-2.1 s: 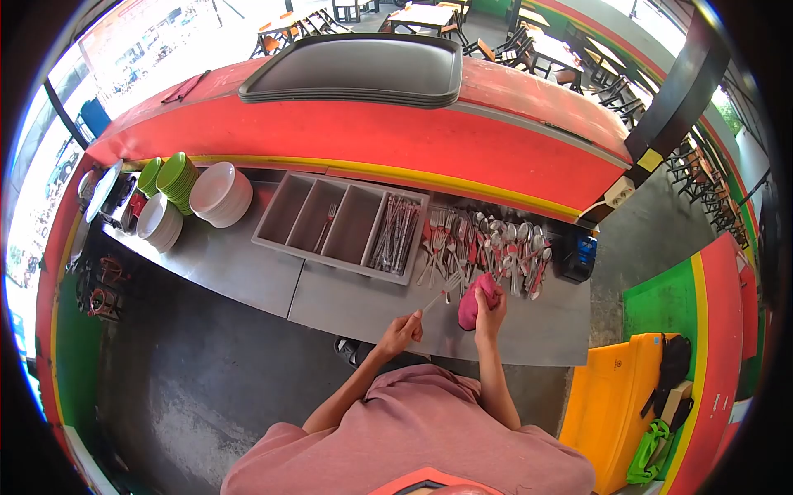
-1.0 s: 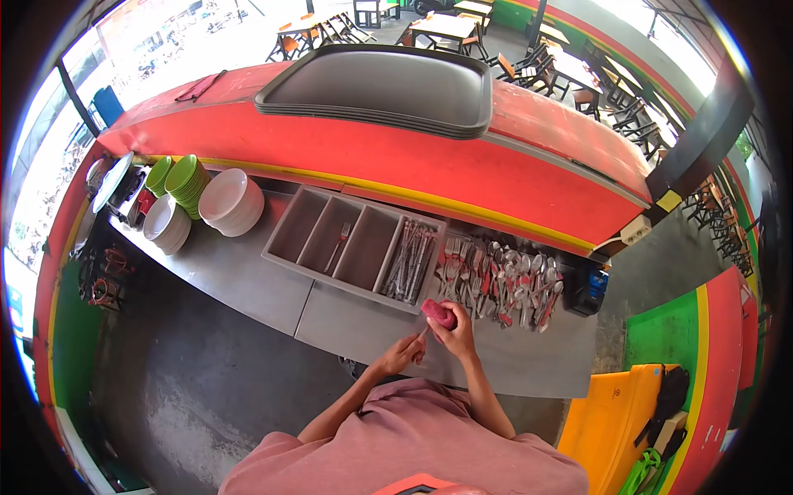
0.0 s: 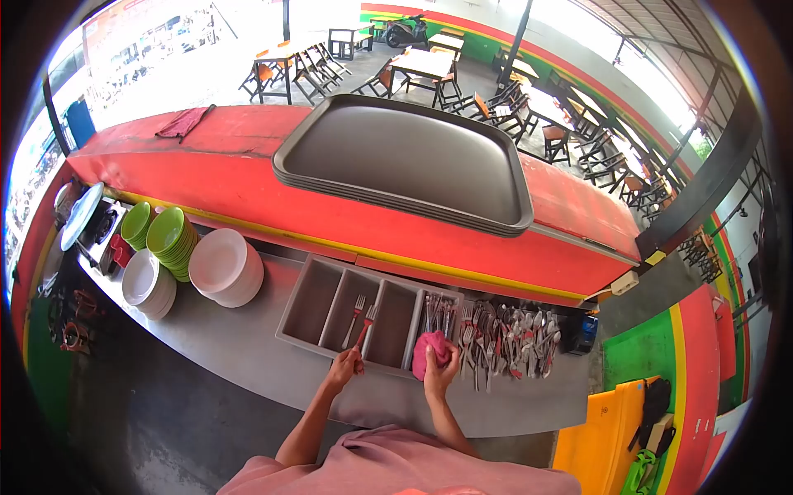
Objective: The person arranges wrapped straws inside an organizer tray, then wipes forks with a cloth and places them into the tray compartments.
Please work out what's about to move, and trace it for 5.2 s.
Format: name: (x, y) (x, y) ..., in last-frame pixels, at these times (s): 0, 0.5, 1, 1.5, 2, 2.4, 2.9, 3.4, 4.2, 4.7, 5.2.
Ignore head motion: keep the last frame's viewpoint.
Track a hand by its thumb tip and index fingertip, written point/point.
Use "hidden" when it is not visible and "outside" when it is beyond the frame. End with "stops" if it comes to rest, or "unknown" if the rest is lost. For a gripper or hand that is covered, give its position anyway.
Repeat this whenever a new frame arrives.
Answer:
pink cloth: (429, 353) (418, 348) (441, 361) (505, 360) (512, 374) (507, 364) (488, 363) (453, 367) (494, 373) (396, 399) (426, 397)
metal fork: hidden hidden hidden (484, 351) (487, 356) (485, 359) (474, 369) (451, 357) (466, 398) (406, 372) (413, 411)
left hand: (355, 345)/(359, 361) (352, 355)/(355, 376) (385, 365)/(380, 383) (464, 366)/(462, 374) (484, 379)/(475, 377) (479, 377)/(475, 380) (466, 384)/(462, 388) (445, 380)/(448, 376) (453, 413)/(454, 414) (388, 396)/(394, 394) (402, 422)/(403, 420)
right hand: (430, 346)/(443, 343) (418, 342)/(430, 338) (443, 354)/(454, 351) (507, 353)/(512, 351) (508, 369)/(512, 365) (503, 359)/(506, 352) (488, 356)/(493, 350) (449, 376)/(454, 362) (492, 370)/(501, 362) (391, 406)/(400, 392) (420, 400)/(433, 390)

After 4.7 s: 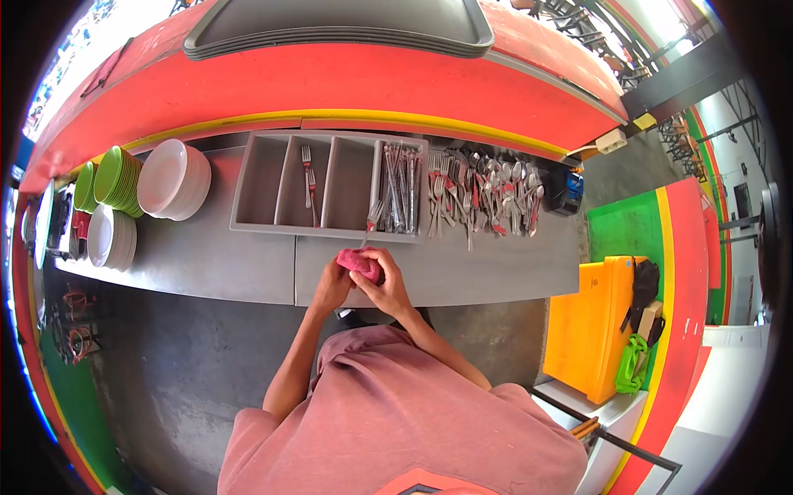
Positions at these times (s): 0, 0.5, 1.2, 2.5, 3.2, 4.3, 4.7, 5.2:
pink cloth: (359, 264) (397, 258) (389, 269) (356, 273) (382, 259) (365, 265) (372, 266) (408, 262)
metal fork: (368, 230) (384, 276) (350, 247) (344, 285) (318, 235) (314, 217) (307, 199) (307, 199)
left hand: (353, 263)/(360, 260) (373, 293)/(375, 290) (332, 280)/(337, 292) (327, 306)/(325, 319) (287, 262)/(300, 285) (298, 246)/(310, 253) (318, 252)/(328, 258) (359, 247)/(363, 253)
right hand: (354, 273)/(362, 255) (389, 262)/(403, 249) (387, 266)/(402, 253) (360, 258)/(369, 248) (386, 245)/(395, 237) (364, 252)/(374, 244) (372, 252)/(383, 245) (410, 248)/(419, 243)

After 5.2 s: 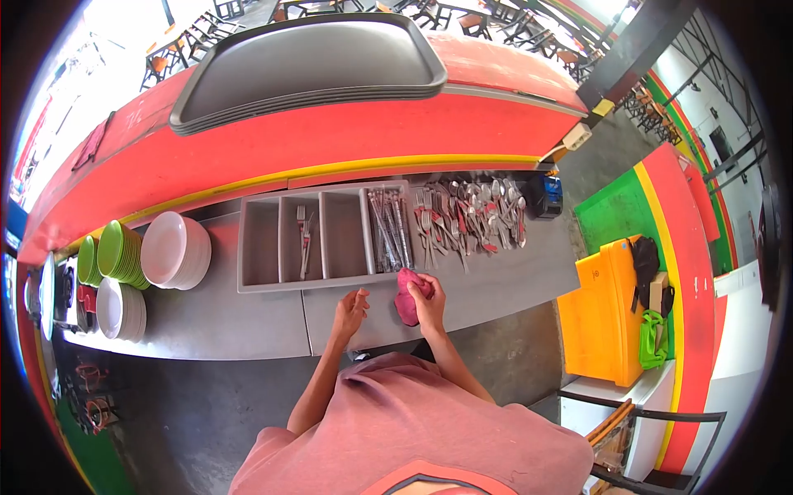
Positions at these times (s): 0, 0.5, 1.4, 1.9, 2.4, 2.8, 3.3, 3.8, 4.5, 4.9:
pink cloth: (410, 296) (471, 271) (526, 269) (527, 273) (529, 272) (523, 268) (509, 262) (502, 256) (433, 268) (387, 292)
metal fork: hidden (434, 255) (434, 255) (434, 255) (438, 274) (436, 273) (433, 276) (437, 272) (409, 275) (379, 289)
left hand: (363, 290)/(368, 295) (436, 282)/(437, 282) (460, 265)/(452, 259) (482, 262)/(477, 239) (475, 271)/(473, 258) (474, 283)/(467, 276) (462, 284)/(457, 283) (459, 285)/(456, 284) (412, 288)/(409, 291) (373, 305)/(374, 304)
right hand: (410, 283)/(417, 276) (473, 259)/(478, 253) (527, 259)/(531, 254) (530, 264)/(532, 260) (531, 262)/(534, 257) (525, 258)/(528, 253) (510, 252)/(513, 246) (503, 246)/(507, 241) (433, 259)/(439, 251) (380, 292)/(386, 278)

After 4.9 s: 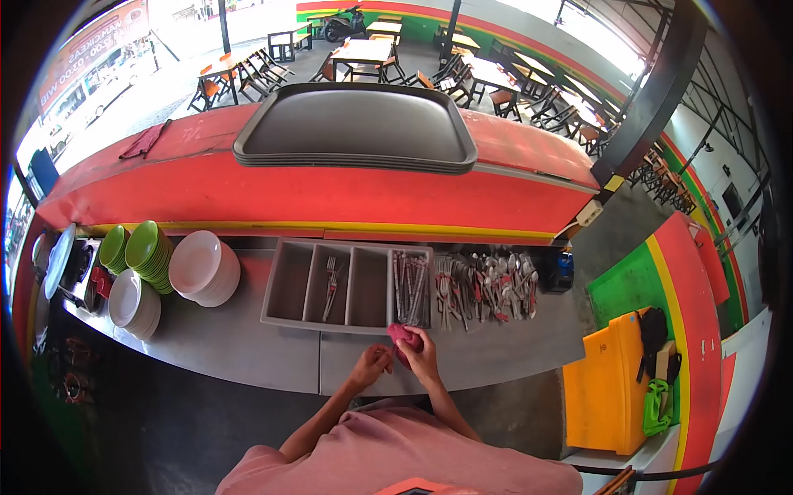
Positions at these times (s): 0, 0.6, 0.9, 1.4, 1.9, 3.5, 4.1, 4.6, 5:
pink cloth: (404, 342) (386, 337) (390, 331) (369, 348) (373, 343) hidden (380, 337) (406, 326) (418, 331)
metal fork: (393, 345) (378, 349) (380, 345) (372, 339) (371, 350) (374, 341) (377, 340) (394, 342) (390, 346)
left hand: (389, 353)/(389, 353) (374, 359)/(371, 355) (375, 361)/(372, 356) (368, 358)/(366, 352) (366, 364)/(363, 360) (372, 354)/(367, 350) (373, 353)/(370, 350) (388, 359)/(384, 353) (374, 356)/(377, 364)
right hand: (398, 341)/(405, 330) (380, 340)/(388, 329) (385, 334)/(392, 322) (364, 354)/(369, 340) (369, 347)/(373, 336) unknown

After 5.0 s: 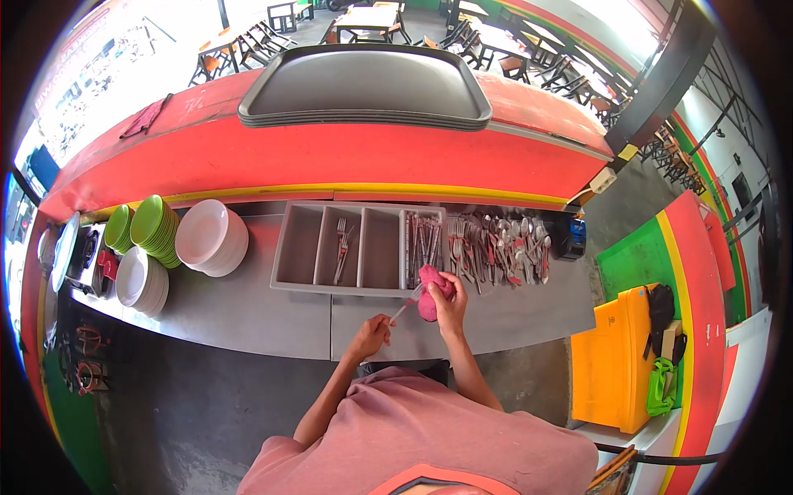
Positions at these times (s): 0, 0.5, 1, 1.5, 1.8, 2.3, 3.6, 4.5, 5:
pink cloth: (432, 292) (385, 321) (404, 317) (408, 321) (413, 330) (462, 337) (371, 383) (365, 378) (385, 356)
metal fork: (404, 308) (386, 315) (396, 321) (397, 325) (400, 332) (417, 324) (357, 346) (340, 346) (352, 320)
left hand: (387, 319)/(390, 327) (380, 320)/(382, 336) (392, 326)/(386, 345) (393, 331)/(388, 349) (396, 339)/(390, 358) (416, 353)/(414, 375) (327, 381)/(335, 395) (326, 374)/(337, 374) (344, 351)/(352, 350)
right hand: (430, 285)/(438, 275) (383, 324)/(388, 309) (400, 315)/(406, 303) (404, 316)/(410, 305) (415, 320)/(421, 311) (463, 329)/(467, 317) (371, 371)/(379, 361) (366, 366)/(377, 357) (386, 343)/(395, 334)

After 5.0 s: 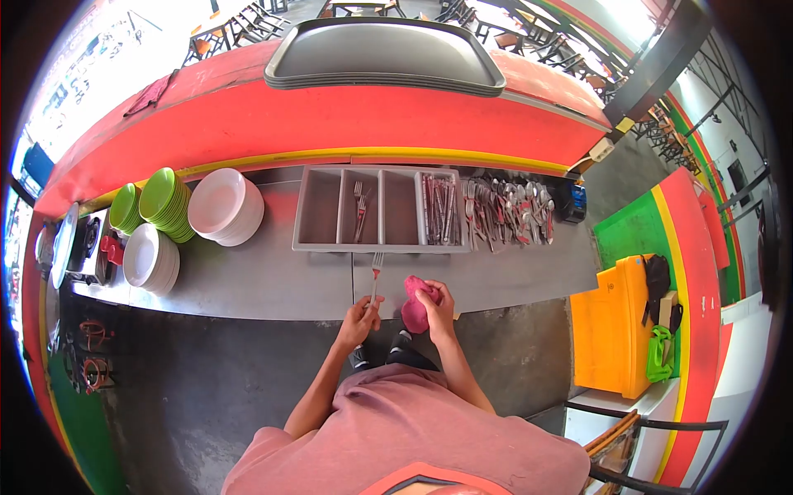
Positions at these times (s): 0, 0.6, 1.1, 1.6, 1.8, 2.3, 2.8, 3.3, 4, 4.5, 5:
pink cloth: (416, 304) (413, 276) (377, 272) (387, 275) (389, 275) (436, 259) (519, 237) (531, 228) (536, 237) (532, 241) (520, 239)
metal fork: (375, 277) (363, 276) (356, 246) (365, 217) (365, 217) (365, 217) hidden hidden hidden hidden hidden
metal fork: hidden hidden hidden hidden hidden hidden hidden hidden (491, 225) (485, 228) (503, 235)
left hand: (377, 303)/(383, 302) (369, 288)/(374, 290) (353, 260)/(359, 265) (361, 255)/(368, 267) (367, 260)/(372, 270) (416, 246)/(421, 252) (504, 243)/(501, 242) (505, 241)/(499, 237) (499, 244)/(497, 234) (497, 244)/(488, 237) (507, 250)/(503, 250)
right hand: (418, 291)/(425, 283) (410, 264)/(415, 256) (375, 258)/(382, 251) (389, 261)/(399, 255) (393, 262)/(403, 257) (441, 247)/(446, 242) (519, 226)/(521, 221) (536, 216)/(538, 214) (542, 226)/(544, 224) (538, 229)/(540, 228) (525, 227)/(528, 225)

